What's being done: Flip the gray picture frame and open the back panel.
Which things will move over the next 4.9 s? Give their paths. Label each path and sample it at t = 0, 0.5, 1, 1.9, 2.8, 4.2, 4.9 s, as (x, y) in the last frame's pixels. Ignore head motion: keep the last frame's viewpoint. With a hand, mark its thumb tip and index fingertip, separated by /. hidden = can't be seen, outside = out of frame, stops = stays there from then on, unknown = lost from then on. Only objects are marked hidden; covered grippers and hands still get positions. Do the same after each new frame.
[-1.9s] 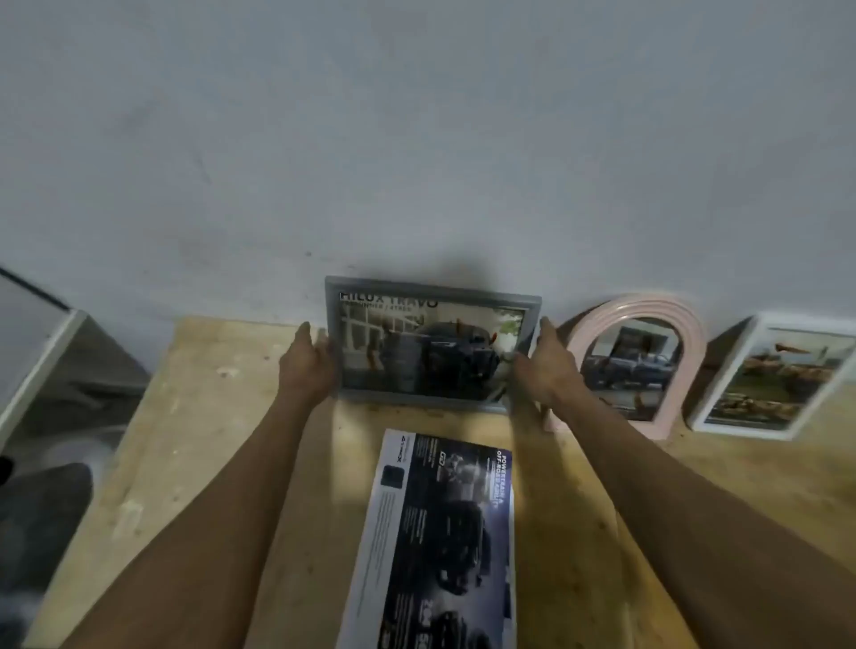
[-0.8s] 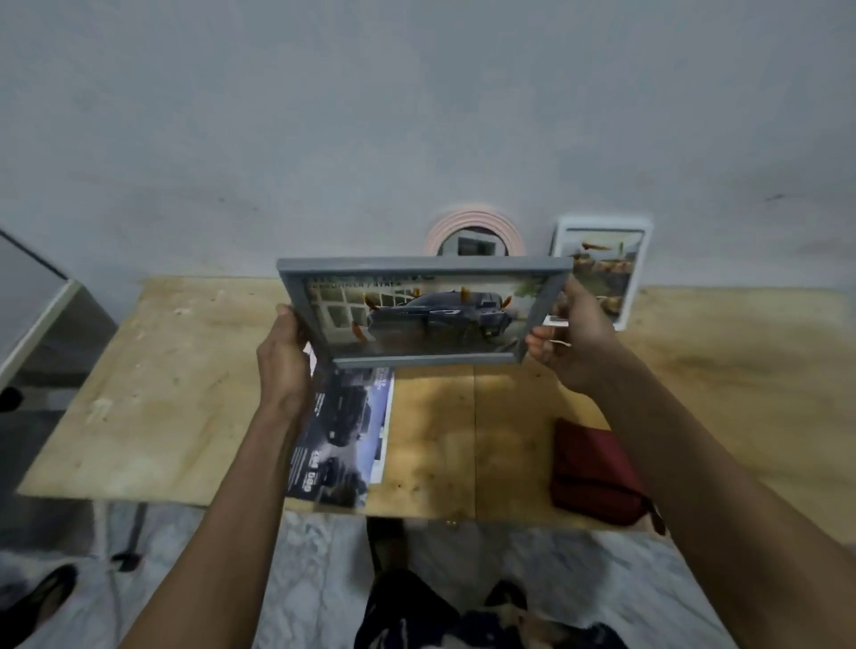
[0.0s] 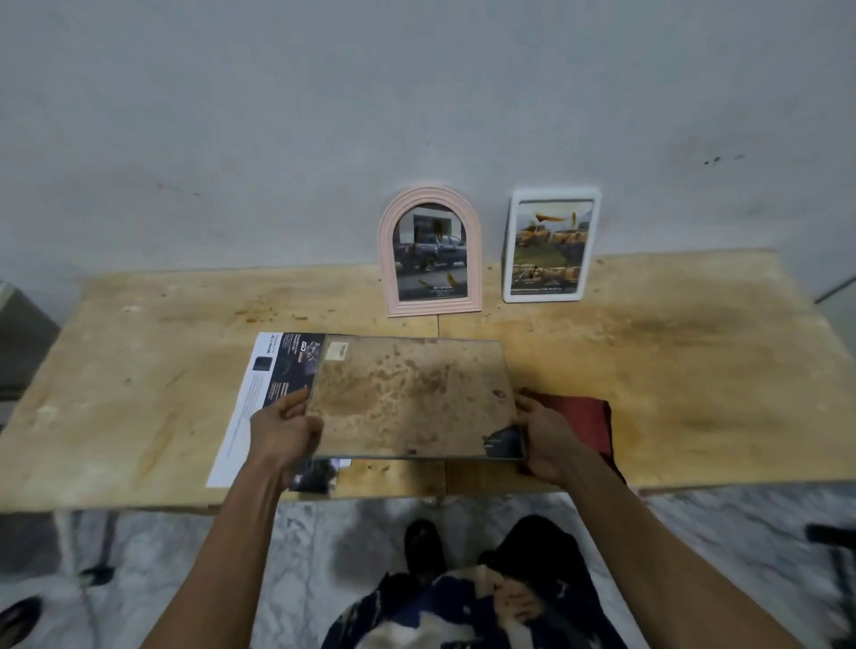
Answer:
gray picture frame: (415, 400) (438, 425) stops
stained brown back panel: (415, 397) (439, 423) (434, 426) (438, 425) (453, 426) (489, 425) (539, 383)
left hand: (316, 428)/(310, 401) (363, 449)/(360, 429) (388, 470)/(354, 433) (386, 469)/(361, 434) (394, 460)/(355, 422) (424, 460)/(359, 426) (473, 404)/(468, 372)
right hand: (508, 417)/(495, 406) (516, 412)/(518, 424) (509, 434)/(514, 427) (522, 432)/(537, 438) (528, 428)/(538, 438) (564, 415)/(560, 412) (624, 411)/(635, 400)

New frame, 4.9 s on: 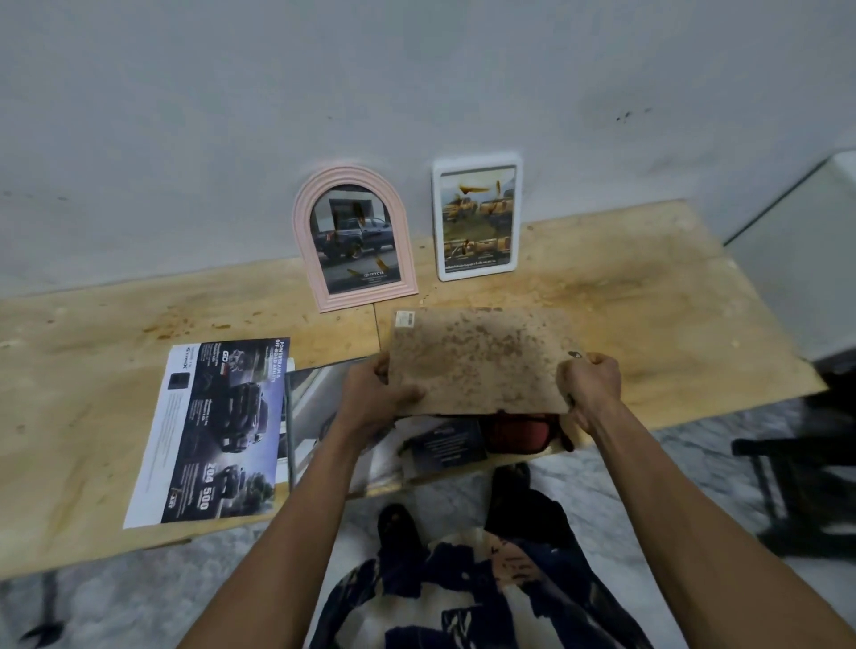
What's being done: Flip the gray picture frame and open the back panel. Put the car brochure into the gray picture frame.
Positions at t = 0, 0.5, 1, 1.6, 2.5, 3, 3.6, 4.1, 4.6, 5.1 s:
stained brown back panel: (481, 361) (533, 327) (531, 322) (533, 321) (541, 309) stops
Hilux double cab picture sheet: (374, 442) (374, 442) (374, 442) (374, 442) (385, 421) (387, 417) (381, 416) (364, 410) (229, 460) (60, 526)
left hand: (414, 396)/(406, 363) (509, 344)/(477, 330) (502, 345)/(488, 336) (498, 358)/(481, 338) (348, 446)/(325, 443) (339, 450)/(312, 442) (332, 449)/(304, 441) (332, 445)/(296, 432) (175, 492)/(118, 418) outside
right hand: (564, 378)/(573, 365) (611, 317)/(616, 316) (606, 322)/(616, 303) (583, 337)/(578, 313) (466, 414)/(463, 409) (426, 431)/(435, 414) (422, 431)/(437, 395) (368, 430)/(395, 395) (224, 566)/(209, 481) (109, 535)/(132, 497)

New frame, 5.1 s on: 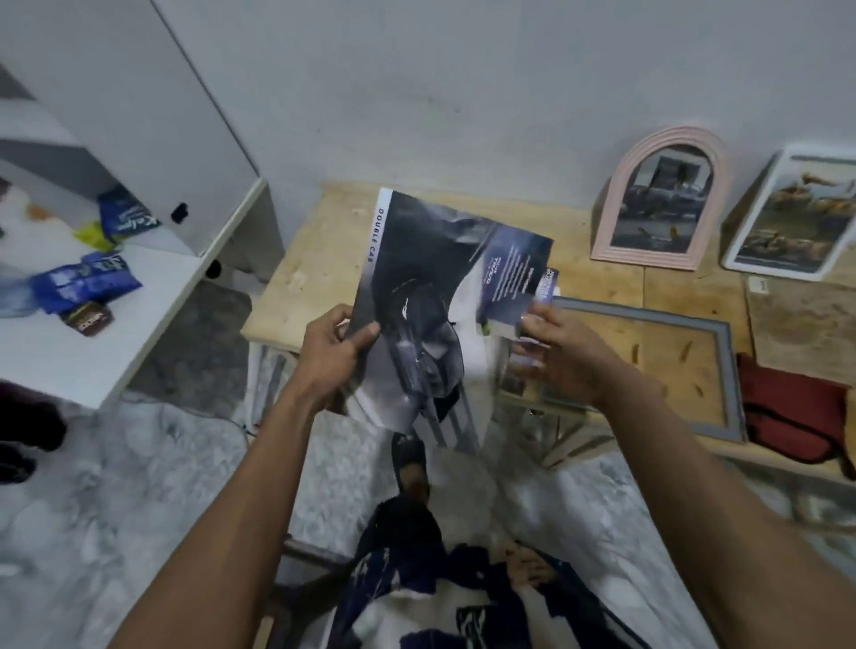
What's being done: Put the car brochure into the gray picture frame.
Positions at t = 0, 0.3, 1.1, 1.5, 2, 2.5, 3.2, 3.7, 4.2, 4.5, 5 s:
Hilux double cab picture sheet: (439, 318) (400, 320) (371, 301) stops
purple and white car brochure: (543, 288) (543, 288) (543, 288) (543, 288) (485, 314) (481, 317) (544, 299) (595, 340) (646, 384) (648, 368) (638, 365)
left hand: (377, 330)/(374, 326) (343, 325)/(339, 314) (332, 300)/(327, 285) (340, 301)/(330, 295) (436, 321)/(432, 312) (440, 331)/(428, 326) (499, 320)/(491, 315) (532, 340)/(533, 314) (588, 377)/(568, 356) (583, 374)/(584, 360) (577, 388)/(562, 366)
right hand: (512, 323)/(510, 312) (451, 343)/(447, 322) (405, 308)/(409, 300) (410, 306)/(421, 301) (497, 323)/(528, 332) (523, 325)/(535, 326) (567, 338)/(576, 332) (704, 354)/(704, 355) (743, 419)/(756, 404) (747, 406)/(752, 392) (727, 406)/(724, 402)

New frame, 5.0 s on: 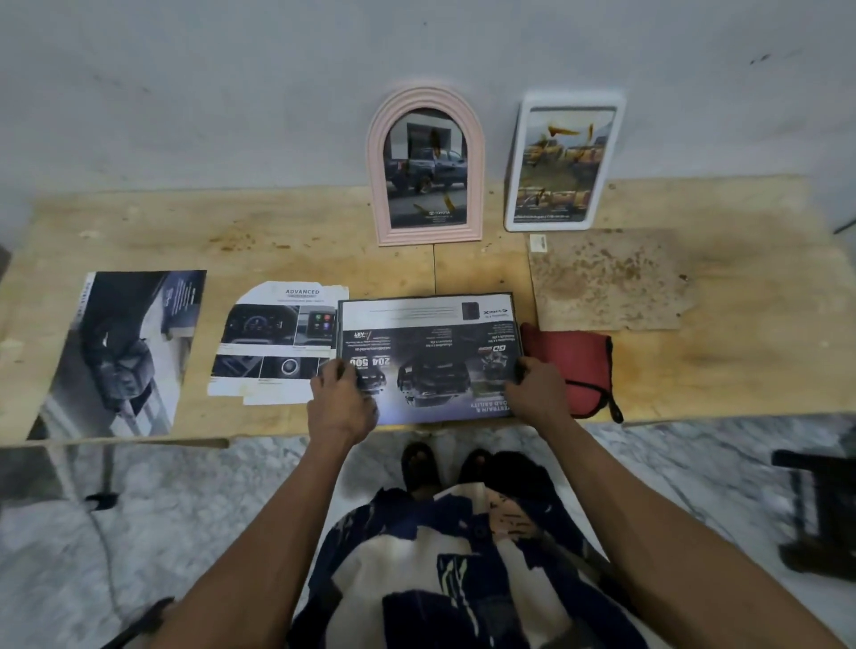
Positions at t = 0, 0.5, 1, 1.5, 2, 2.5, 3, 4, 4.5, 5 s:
stained brown back panel: (609, 280) (609, 280) (609, 280) (609, 280) (605, 280) (598, 286) (601, 303) (468, 351) (483, 356) (448, 360)
left hand: (369, 406)/(353, 382) (381, 400)/(355, 363) (388, 408)/(352, 359) (425, 364)/(388, 335) (576, 297)/(552, 295) (587, 284)/(560, 293) (572, 285)/(545, 299) (379, 355)/(362, 352) (346, 382)/(337, 363) (346, 382)/(339, 362)
right hand: (507, 388)/(509, 380) (498, 394)/(495, 349) (493, 396)/(496, 351) (524, 357)/(534, 334) (671, 308)/(684, 295) (688, 285)/(694, 280) (693, 269)/(707, 281) (518, 341)/(549, 326) (523, 348)/(561, 332) (503, 352)/(538, 334)

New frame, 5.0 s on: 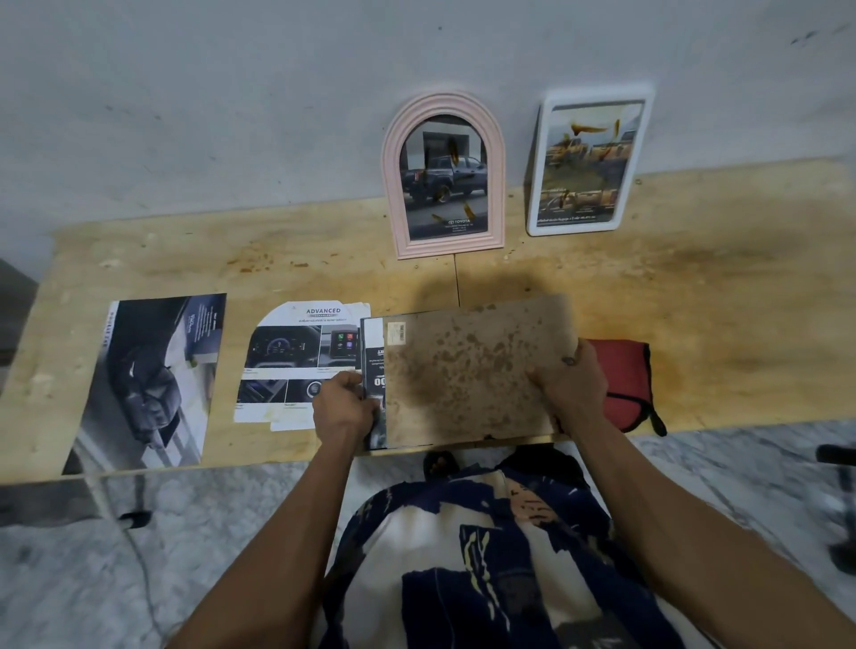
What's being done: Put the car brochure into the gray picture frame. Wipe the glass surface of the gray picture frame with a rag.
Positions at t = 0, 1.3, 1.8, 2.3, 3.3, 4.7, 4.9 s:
gray picture frame: (455, 379) (455, 376) (455, 376) (455, 376) (456, 379) (439, 354) (430, 367)
stained brown back panel: (475, 373) (456, 373) (457, 372) (455, 373) (457, 377) hidden hidden
purple and white car brochure: (374, 375) (374, 375) (374, 375) (374, 375) (545, 425) (442, 361) (432, 372)
left hand: (373, 404)/(365, 384) (423, 400)/(389, 365) (428, 393)/(398, 337) (426, 407)/(398, 337) (404, 417)/(364, 406) (319, 324)/(329, 322) (331, 328)/(336, 351)
right hand: (535, 367)/(571, 346) (487, 372)/(513, 334) (468, 376)/(480, 321) (489, 404)/(485, 328) (543, 393)/(553, 365) (537, 295)/(530, 322) (533, 355)/(527, 357)

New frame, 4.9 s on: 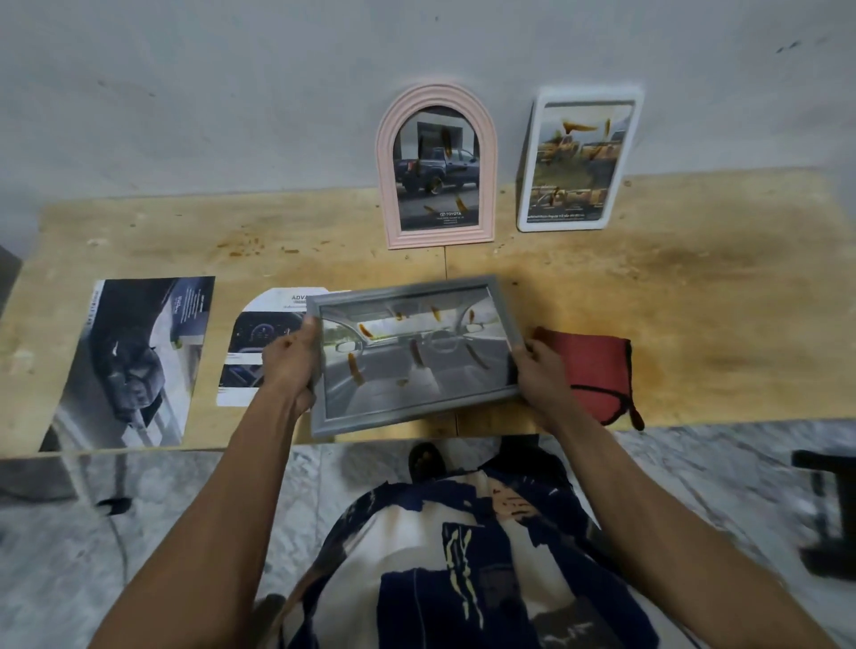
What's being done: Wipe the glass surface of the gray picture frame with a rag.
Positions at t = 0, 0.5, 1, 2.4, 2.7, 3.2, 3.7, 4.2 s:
gray picture frame: (415, 355) (445, 356) stops
purple and white car brochure: (415, 355) (445, 355) stops
red rag with black trim: (588, 376) (588, 376) (588, 376) (516, 299) (510, 311) (450, 310) (382, 327) (389, 390)
left hand: (318, 311)/(322, 335) (355, 369)/(362, 362) (361, 389)/(349, 350) (359, 344)/(346, 326) (361, 347)/(342, 327) (359, 349)/(343, 329) stops
right hand: (516, 346)/(511, 348) (536, 360)/(528, 358) (535, 380)/(534, 367) (519, 303)/(530, 290) (502, 312)/(513, 301) (450, 315)/(453, 309) (389, 334)/(385, 322) (387, 398)/(386, 388)

